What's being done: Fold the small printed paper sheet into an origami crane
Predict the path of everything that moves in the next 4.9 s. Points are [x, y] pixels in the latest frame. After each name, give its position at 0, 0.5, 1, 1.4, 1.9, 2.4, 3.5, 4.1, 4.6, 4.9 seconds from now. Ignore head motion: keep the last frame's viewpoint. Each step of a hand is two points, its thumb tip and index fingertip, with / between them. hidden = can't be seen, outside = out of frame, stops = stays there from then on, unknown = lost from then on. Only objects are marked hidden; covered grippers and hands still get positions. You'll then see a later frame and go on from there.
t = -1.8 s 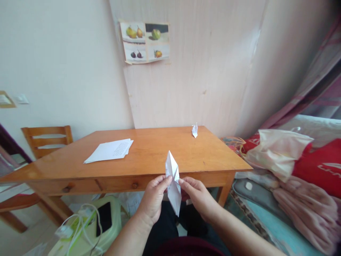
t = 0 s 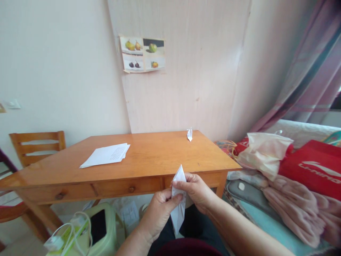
partly folded white origami paper: [178, 200] [180, 201] [181, 200] [180, 200] [174, 194] [176, 193] [171, 187] [169, 183] [168, 182] [166, 180]
left hand: [184, 195]/[188, 194] [185, 196]/[189, 200] [185, 197]/[188, 204] [184, 198]/[185, 205] [179, 189]/[183, 189] unknown
right hand: [174, 184]/[176, 187] [176, 180]/[177, 184] [180, 172]/[178, 180] [190, 157]/[183, 162] [173, 184]/[173, 188] [173, 180]/[172, 185] [173, 182]/[178, 189] [171, 185]/[175, 194] [169, 185]/[168, 195] [167, 190]/[170, 197]

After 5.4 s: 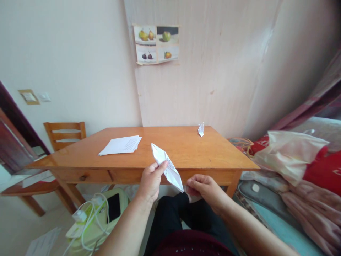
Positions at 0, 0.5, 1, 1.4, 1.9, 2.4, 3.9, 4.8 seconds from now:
partly folded white origami paper: [168, 167] [180, 175] [181, 173] stops
left hand: [169, 162]/[169, 161] [179, 169]/[183, 169] [180, 171]/[182, 171] [179, 171]/[179, 175] [180, 169]/[174, 167] [179, 171]/[175, 171] stops
right hand: [186, 181]/[189, 189] [184, 173]/[185, 177] [185, 172]/[186, 175] [185, 173]/[186, 173] [185, 171]/[186, 171] [186, 171]/[187, 171] [184, 175]/[186, 176] [184, 179]/[182, 177]

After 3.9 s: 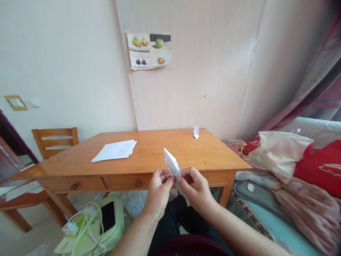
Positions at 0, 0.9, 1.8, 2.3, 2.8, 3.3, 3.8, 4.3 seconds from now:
left hand: [176, 176]/[169, 174] [175, 177]/[170, 174] [175, 177]/[171, 175] [176, 177]/[171, 176] [176, 178]/[173, 177] [175, 177]/[170, 176] [175, 179]/[172, 174] [177, 181]/[176, 172]

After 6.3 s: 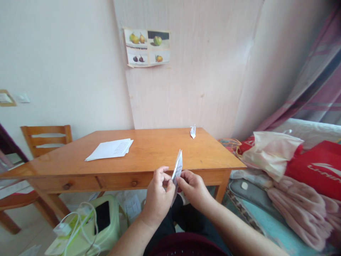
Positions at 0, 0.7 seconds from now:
partly folded white origami paper: [176, 177] [182, 171]
left hand: [171, 180]/[168, 170] [176, 186]/[178, 179]

